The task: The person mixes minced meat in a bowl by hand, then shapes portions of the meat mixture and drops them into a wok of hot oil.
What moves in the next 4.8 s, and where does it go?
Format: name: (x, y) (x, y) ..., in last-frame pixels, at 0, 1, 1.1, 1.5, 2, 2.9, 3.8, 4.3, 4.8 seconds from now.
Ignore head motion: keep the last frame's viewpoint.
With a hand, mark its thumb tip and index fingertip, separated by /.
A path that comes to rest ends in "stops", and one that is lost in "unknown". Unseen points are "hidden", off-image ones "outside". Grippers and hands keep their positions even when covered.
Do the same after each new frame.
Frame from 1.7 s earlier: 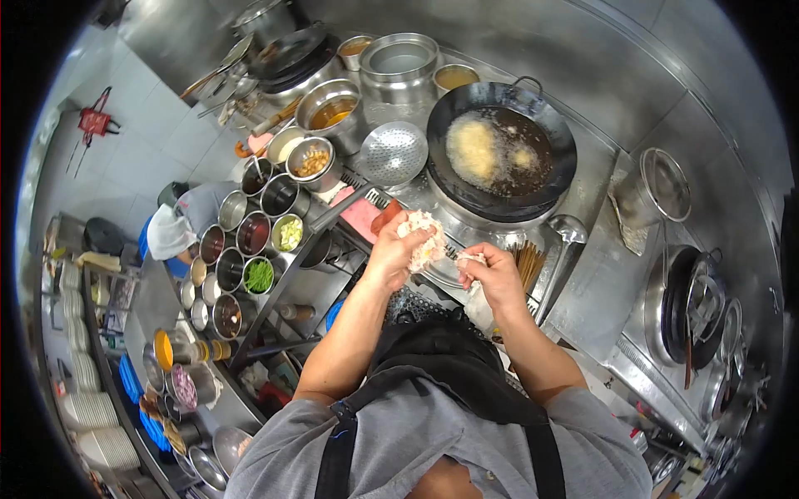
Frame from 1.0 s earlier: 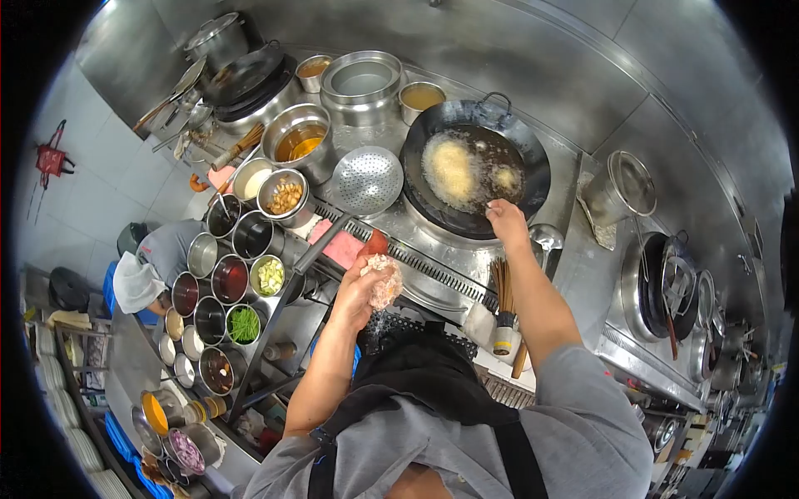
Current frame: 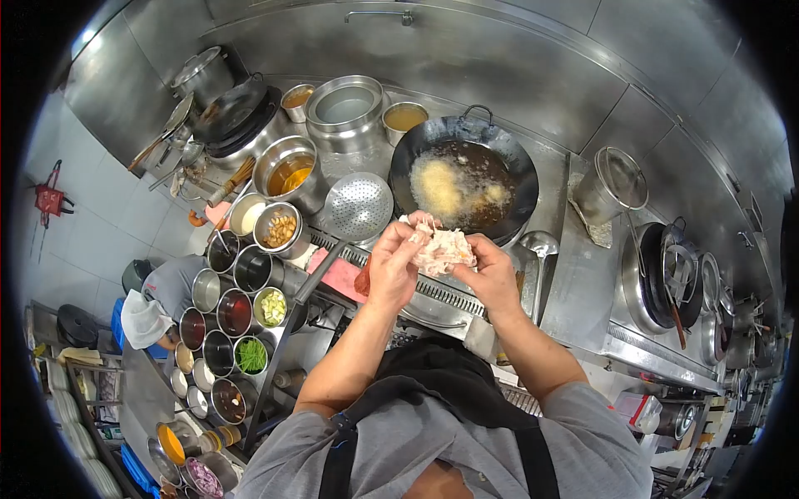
handful of pale pink meat mixture: (441, 249) (443, 253) (441, 253) (424, 248) (408, 259) (441, 243) (424, 241) (414, 242) (407, 252)
small piece of meat mixture: hidden hidden hidden (482, 254) (480, 218) hidden hidden hidden hidden
small piece of meat mixture: hidden hidden hidden hidden hidden hidden (460, 240) (469, 238) (480, 208)
left hand: (422, 242)/(419, 222) (445, 247)/(446, 233) (443, 248)/(444, 233) (426, 239)/(424, 226) (405, 249)/(405, 240) (426, 235)/(426, 206) (433, 244)/(430, 233) (425, 245)/(422, 234) (413, 255)/(409, 237)
right hand: (452, 267)/(454, 243) (459, 254)/(460, 243) (455, 261)/(456, 251) (484, 242)/(485, 241) (480, 217)/(483, 214) (453, 249)/(454, 230) (457, 240)/(454, 233) (466, 226)/(468, 224) (509, 206)/(508, 197)

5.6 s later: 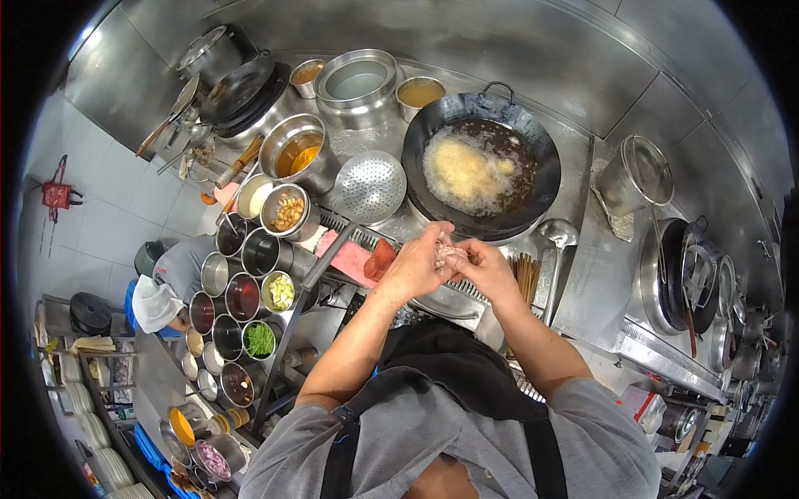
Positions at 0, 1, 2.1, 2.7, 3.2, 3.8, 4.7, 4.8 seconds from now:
handful of pale pink meat mixture: (447, 254) (462, 245) (420, 238) (462, 237) (456, 241) (444, 239) (431, 235) (437, 237)
small piece of meat mixture: hidden hidden hidden hidden hidden (478, 243) (511, 201) (506, 192)
left hand: (455, 268)/(449, 229) (461, 254)/(460, 235) (429, 238)/(426, 227) (463, 243)/(459, 218) (456, 248)/(457, 232) (447, 238)/(447, 228) (431, 245)/(430, 220) (435, 245)/(433, 221)
right hand: (452, 257)/(452, 253) (474, 243)/(469, 239) (507, 211)/(511, 204) (459, 256)/(469, 230) (462, 257)/(466, 225) (475, 245)/(473, 236) (537, 200)/(535, 181) (529, 208)/(528, 186)

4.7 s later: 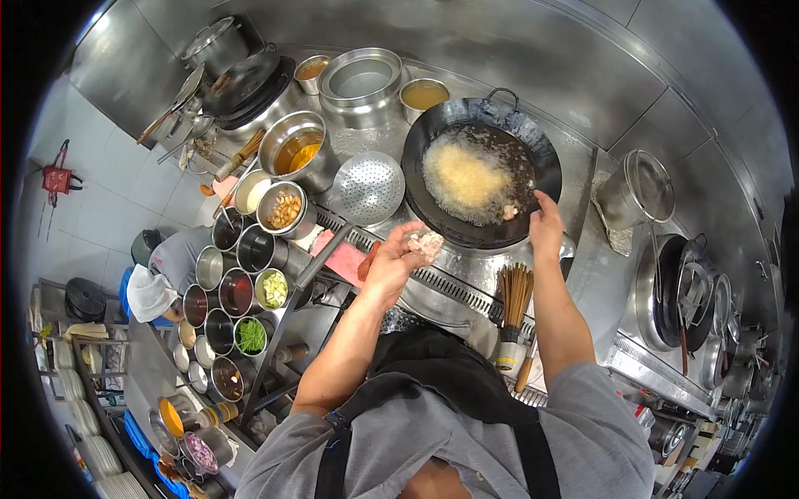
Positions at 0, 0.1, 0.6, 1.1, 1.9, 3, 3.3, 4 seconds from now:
handful of pale pink meat mixture: (426, 245) (431, 247) (451, 253) (447, 261) (451, 251) (451, 257) stops
left hand: (425, 255)/(425, 229) (428, 255)/(428, 230) (446, 256)/(448, 245) (445, 266)/(446, 250) (447, 260)/(448, 244) (445, 260)/(447, 251) stops
right hand: (535, 212)/(535, 193) (526, 220)/(527, 198) (454, 267)/(458, 240) (452, 271)/(453, 254) (475, 247)/(467, 236) (461, 261)/(456, 245) stops

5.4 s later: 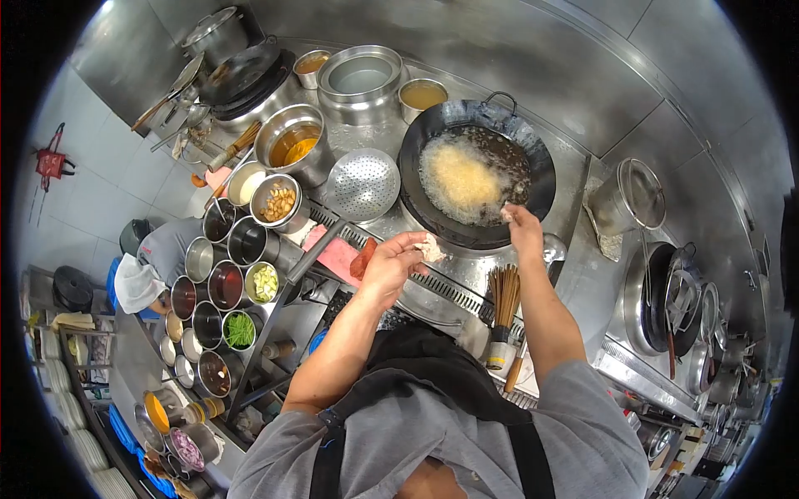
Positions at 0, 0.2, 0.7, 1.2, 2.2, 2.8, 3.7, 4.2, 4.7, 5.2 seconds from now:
handful of pale pink meat mixture: (429, 248) (421, 251) (367, 308) hidden hidden hidden hidden hidden hidden hidden
handful of pale pink meat mixture: hidden hidden hidden hidden hidden hidden (283, 498) outside outside outside
left hand: (423, 253)/(431, 237) (415, 255)/(422, 241) (361, 300)/(373, 292) (263, 434)/(257, 424) outside outside outside outside outside outside
right hand: (513, 224)/(508, 210) (526, 225)/(523, 204) (372, 301)/(371, 290) (301, 327)/(300, 326) outside outside outside outside outside outside

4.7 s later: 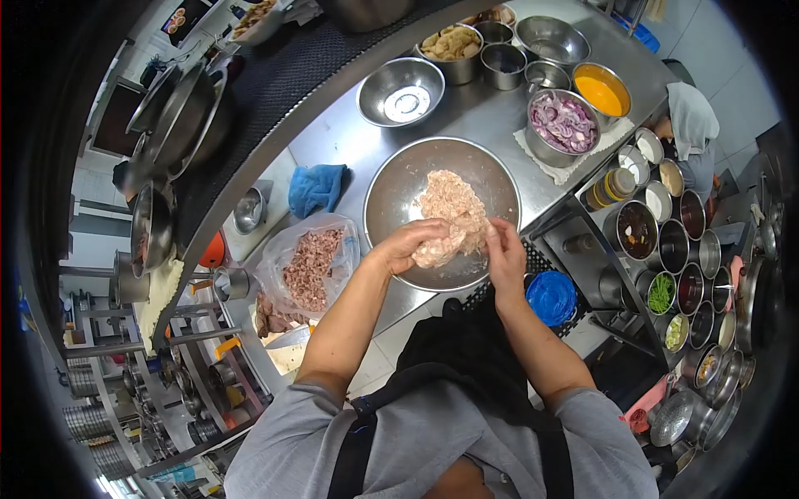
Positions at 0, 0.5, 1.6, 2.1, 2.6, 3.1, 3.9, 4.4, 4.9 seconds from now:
handful of pale pink meat mixture: (442, 243) (424, 237) (609, 452) outside outside (645, 494) (648, 488) outside outside
left hand: (448, 231)/(457, 234) (420, 219)/(415, 222) (618, 452)/(620, 443) outside outside outside/(646, 497) (648, 492)/(649, 490) outside outside
right hand: (490, 230)/(487, 224) (439, 234)/(433, 231) (608, 462)/(616, 450) outside outside outside outside outside outside

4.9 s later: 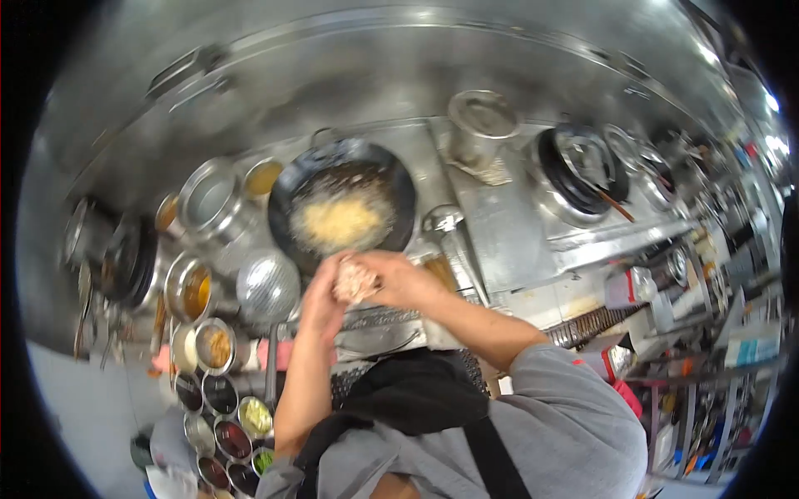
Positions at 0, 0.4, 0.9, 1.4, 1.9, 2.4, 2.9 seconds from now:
handful of pale pink meat mixture: (355, 281) (339, 285) (335, 283) (343, 291) (325, 295) (319, 299) (308, 302)
small piece of meat mixture: hidden hidden (356, 276) (374, 272) (385, 267) (384, 251) hidden
left hand: (339, 263)/(345, 253) (346, 284)/(341, 270) (337, 284)/(330, 269) (355, 292)/(352, 280) (333, 293)/(326, 279) (327, 297)/(319, 284) (292, 290)/(301, 284)
right hand: (364, 294)/(356, 259) (354, 289)/(347, 268) (358, 276)/(355, 268) (370, 262)/(369, 259) (369, 253)/(379, 250) (373, 252)/(376, 248) (383, 228)/(377, 218)

